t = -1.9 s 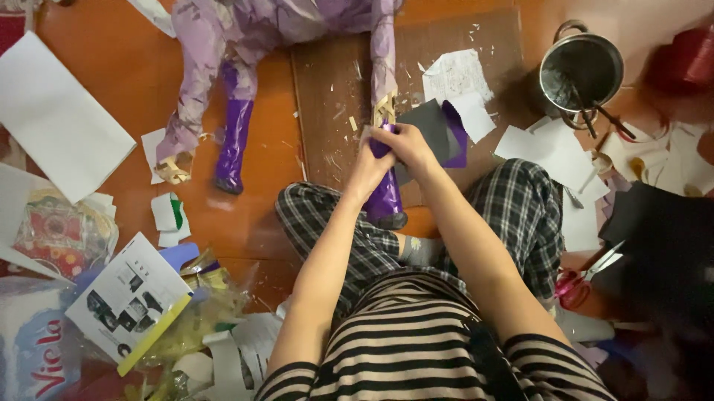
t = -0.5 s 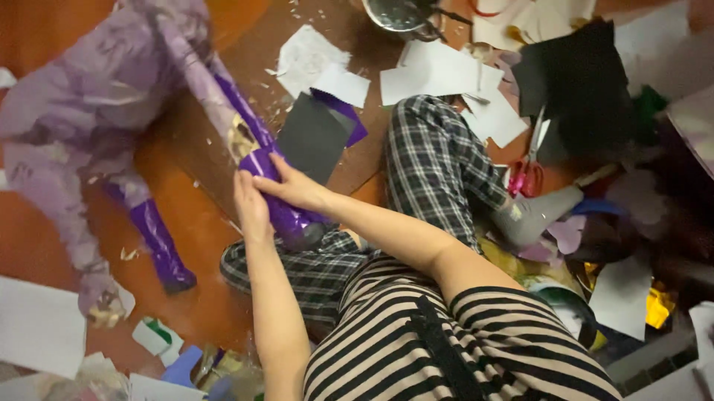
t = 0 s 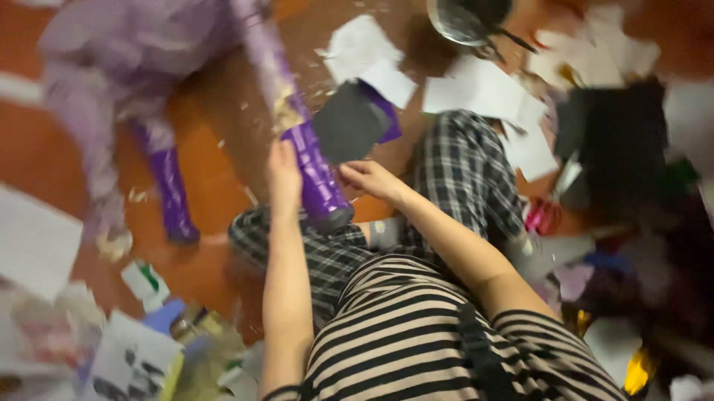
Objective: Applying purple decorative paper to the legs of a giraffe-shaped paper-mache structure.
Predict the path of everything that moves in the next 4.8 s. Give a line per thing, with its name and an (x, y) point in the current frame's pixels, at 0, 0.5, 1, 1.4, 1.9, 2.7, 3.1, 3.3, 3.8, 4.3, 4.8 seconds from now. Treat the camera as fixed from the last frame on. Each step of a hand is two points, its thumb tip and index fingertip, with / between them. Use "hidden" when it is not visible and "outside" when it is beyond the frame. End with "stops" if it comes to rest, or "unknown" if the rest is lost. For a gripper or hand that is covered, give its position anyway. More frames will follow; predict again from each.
purple paper-mache giraffe: (151, 42) (210, 45) (190, 54) (186, 49) (187, 30) (190, 42) (298, 93) stops
thin glue brush: (491, 48) (491, 48) (469, 49) (429, 50) (331, 186) (478, 25) (506, 24) stops
white sheet with two black printed lines: (274, 376) (274, 376) (274, 376) (274, 376) (274, 376) (274, 376) (274, 376) (274, 376) (274, 376) outside outside
left hand: (285, 142)/(294, 139) (295, 128)/(297, 120) (281, 142)/(292, 132) (269, 138)/(291, 130) (269, 141)/(296, 122) (312, 138)/(276, 119) (268, 130)/(212, 129) (240, 196)/(219, 191) (263, 364)/(260, 362) (271, 366)/(272, 363) (281, 369)/(269, 364)
right hand: (342, 169)/(338, 165) (414, 50)/(418, 62) (482, 60)/(478, 50) (465, 76)/(462, 66) (333, 193)/(322, 188) (474, 50)/(467, 46) (476, 72)/(491, 63) (463, 109)/(475, 92) (454, 120)/(455, 105) (455, 92)/(452, 86) (446, 89)/(443, 85)

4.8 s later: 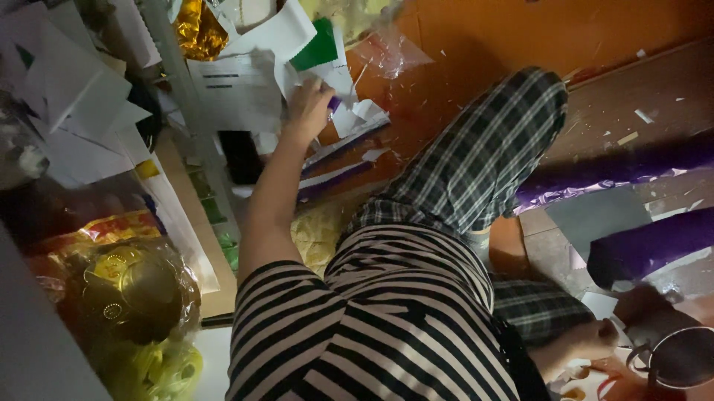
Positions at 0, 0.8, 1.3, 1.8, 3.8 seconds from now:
purple paper strip with white back: (334, 104) (358, 77) (377, 55) (541, 140) outside
long white paper strip: hidden hidden hidden (616, 189) outside
left hand: (327, 109)/(333, 93) (339, 67)/(341, 26) (386, 65)/(392, 55) (588, 115)/(591, 92) (540, 307)/(536, 298)
right hand: (607, 323)/(611, 319) (603, 323)/(605, 322) (602, 314)/(602, 310) (507, 195)/(587, 161) unknown

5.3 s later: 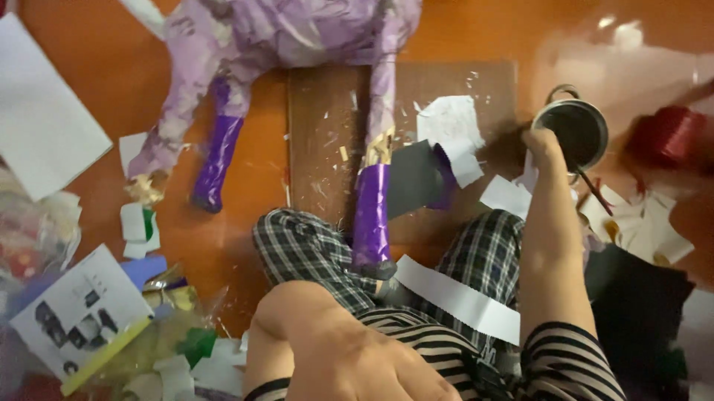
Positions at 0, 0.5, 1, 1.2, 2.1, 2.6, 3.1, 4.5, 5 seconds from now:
purple paper-mache giraffe: (301, 31) (301, 31) (314, 36) (313, 33) (316, 23) (319, 20) (309, 21) stops
purple paper strip with white back: (527, 178) (504, 164) (488, 199) (488, 201) (470, 169) (470, 167) (473, 161) (459, 179) (335, 64)
left hand: outside outside (337, 149)/(340, 134) (365, 150)/(370, 142) (399, 156)/(398, 146) (408, 160)/(391, 140) (370, 139)/(379, 141) (389, 159)/(354, 124) (373, 80)/(345, 27)
right hand: (529, 132)/(532, 136) (504, 113)/(504, 96) (371, 165)/(353, 130) (395, 155)/(392, 130) (429, 154)/(424, 162) (429, 170)/(416, 181) (384, 136)/(412, 121) (383, 138)/(382, 134) (389, 168)/(401, 151)

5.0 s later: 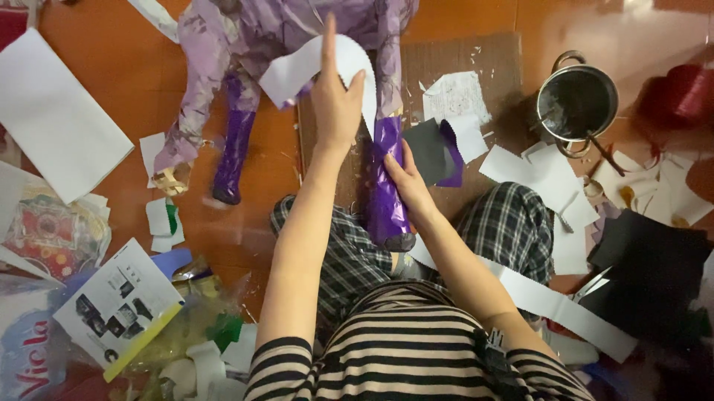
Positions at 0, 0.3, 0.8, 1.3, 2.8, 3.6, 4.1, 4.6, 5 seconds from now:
purple paper-mache giraffe: (292, 20) (300, 29) (291, 29) (294, 34) (294, 35) (290, 24) (293, 40) (291, 36) (287, 30)
purple paper strip with white back: (318, 58) (394, 31) (430, 118) (437, 164) (403, 111) (341, 84) (399, 49) (402, 111) (349, 94)
left hand: (358, 70)/(322, 20) (432, 60)/(452, 13) (399, 142)/(385, 124) (398, 154)/(376, 131) (399, 136)/(360, 107) (348, 79)/(306, 50) (408, 73)/(409, 19) (398, 120)/(362, 86) (393, 111)/(367, 77)
right hand: (385, 156)/(398, 138) (398, 135)/(404, 129) (414, 130)/(407, 134) (445, 156)/(438, 171) (422, 138)/(417, 148) (384, 109)/(387, 104) (382, 125)/(394, 117) (400, 120)/(397, 134) (380, 73)/(365, 86)

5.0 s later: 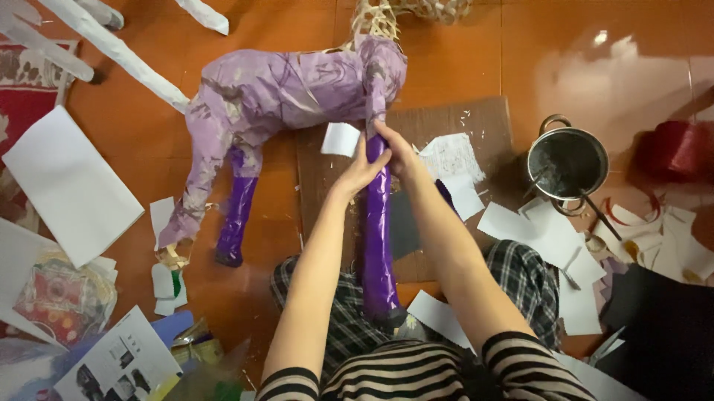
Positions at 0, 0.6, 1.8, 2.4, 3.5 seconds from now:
thin glue brush: (534, 180) hidden (399, 168) (398, 162) (558, 202)
purple paper strip with white back: (351, 140) (377, 130) (371, 132) (370, 134) (380, 124)
left hand: (392, 154)/(367, 125) (372, 131)/(359, 104) (366, 135)/(373, 117) (368, 151)/(370, 117) (347, 104)/(365, 93)
right hand: (379, 122)/(367, 133) (487, 167)/(494, 157) (420, 190)/(416, 177) (413, 180)/(407, 174) (385, 121)/(382, 128)

